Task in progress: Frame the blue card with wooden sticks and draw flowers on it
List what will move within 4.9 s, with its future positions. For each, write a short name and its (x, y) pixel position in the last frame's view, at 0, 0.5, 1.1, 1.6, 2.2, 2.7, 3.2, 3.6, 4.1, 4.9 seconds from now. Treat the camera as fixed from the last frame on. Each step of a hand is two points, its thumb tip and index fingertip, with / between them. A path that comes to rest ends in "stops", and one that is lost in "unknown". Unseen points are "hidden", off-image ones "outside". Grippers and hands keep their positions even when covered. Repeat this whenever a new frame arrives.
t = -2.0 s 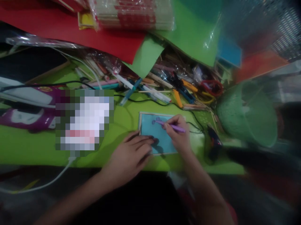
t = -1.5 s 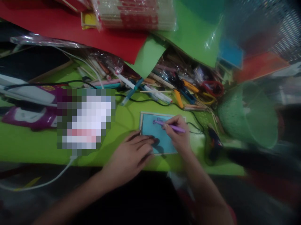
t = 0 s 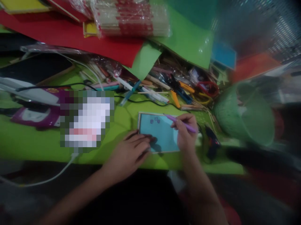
purple pen: (181, 124) (198, 122) (200, 124) (202, 130) (196, 130) (183, 128) (171, 125) (175, 125) (170, 126) (168, 126)
left hand: (150, 151)/(150, 151) (142, 142)/(143, 143) (134, 137)/(133, 131) (138, 130)/(131, 121) (135, 139)/(139, 128) (136, 152)/(145, 145) (139, 152)/(146, 146) (145, 154)/(152, 143) (143, 154)/(152, 145) (144, 154)/(151, 146)
right hand: (177, 119)/(179, 121) (199, 117)/(197, 120) (203, 118)/(198, 119) (206, 125)/(201, 125) (197, 125)/(192, 124) (178, 127)/(177, 125) (165, 124)/(168, 123) (170, 122)/(172, 123) (164, 123)/(167, 125) (162, 124)/(165, 125)

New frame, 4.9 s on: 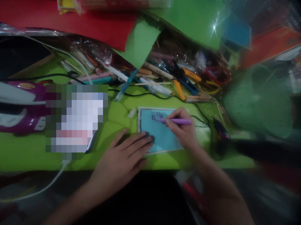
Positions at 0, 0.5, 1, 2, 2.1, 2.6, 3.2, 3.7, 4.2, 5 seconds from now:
right hand: (166, 120)/(170, 121) (167, 120)/(170, 122) (168, 122)/(172, 124) (168, 120)/(172, 122) (166, 120)/(171, 121) (164, 120)/(168, 121) (165, 121)/(169, 122) (167, 123)/(171, 123) (168, 125)/(172, 126) (170, 124)/(174, 126)

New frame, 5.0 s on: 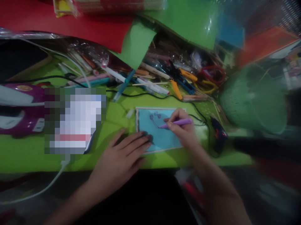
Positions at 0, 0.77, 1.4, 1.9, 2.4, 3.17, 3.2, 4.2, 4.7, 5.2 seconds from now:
purple pen: (175, 124) (176, 118) (175, 118) (174, 118) (174, 118) (174, 119) (174, 119) (175, 124) (176, 118) (175, 117)
right hand: (167, 123)/(171, 125) (167, 117)/(169, 116) (166, 116)/(170, 117) (165, 117)/(169, 118) (165, 117)/(169, 117) (165, 117)/(169, 118) (166, 118)/(169, 118) (168, 124)/(171, 125) (168, 116)/(172, 118) (167, 115)/(170, 116)

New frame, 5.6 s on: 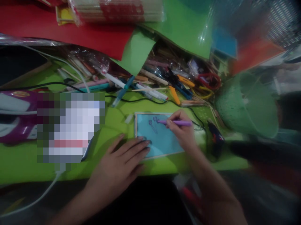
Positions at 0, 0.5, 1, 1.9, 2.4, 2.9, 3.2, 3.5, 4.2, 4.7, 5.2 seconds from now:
purple pen: (174, 122) (174, 123) (175, 127) (175, 130) (177, 124) (176, 124) (176, 126) (176, 128) (178, 124) stops
right hand: (167, 120)/(170, 123) (166, 121)/(169, 123) (167, 126)/(170, 128) (167, 129)/(171, 130) (169, 122)/(172, 124) (169, 122)/(172, 124) (168, 124)/(172, 126) (167, 127)/(171, 129) (170, 123)/(174, 124) stops

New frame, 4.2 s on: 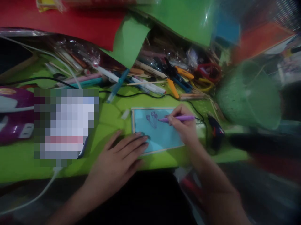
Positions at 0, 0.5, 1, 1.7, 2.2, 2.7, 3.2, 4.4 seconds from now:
purple pen: (176, 119) (176, 118) (175, 118) (174, 123) (173, 123) (175, 122) (173, 124) (171, 122)
right hand: (168, 117)/(172, 119) (168, 116)/(171, 118) (167, 117)/(172, 119) (166, 123)/(170, 125) (165, 123)/(170, 125) (165, 122)/(169, 122) (164, 124)/(167, 125) (160, 121)/(164, 121)

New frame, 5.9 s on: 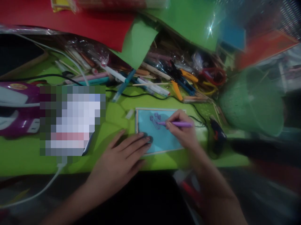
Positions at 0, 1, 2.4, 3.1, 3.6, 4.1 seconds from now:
purple pen: (175, 124) (189, 118) (203, 124) (207, 128) (203, 127) (180, 128)
left hand: (145, 157)/(152, 146) (144, 156)/(152, 146) (142, 151)/(147, 145) (143, 150)/(147, 142) stops
right hand: (167, 123)/(170, 125) (182, 115)/(184, 115) (197, 120)/(194, 119) (202, 123)/(198, 123) (198, 124)/(195, 122) (170, 128)/(174, 127)

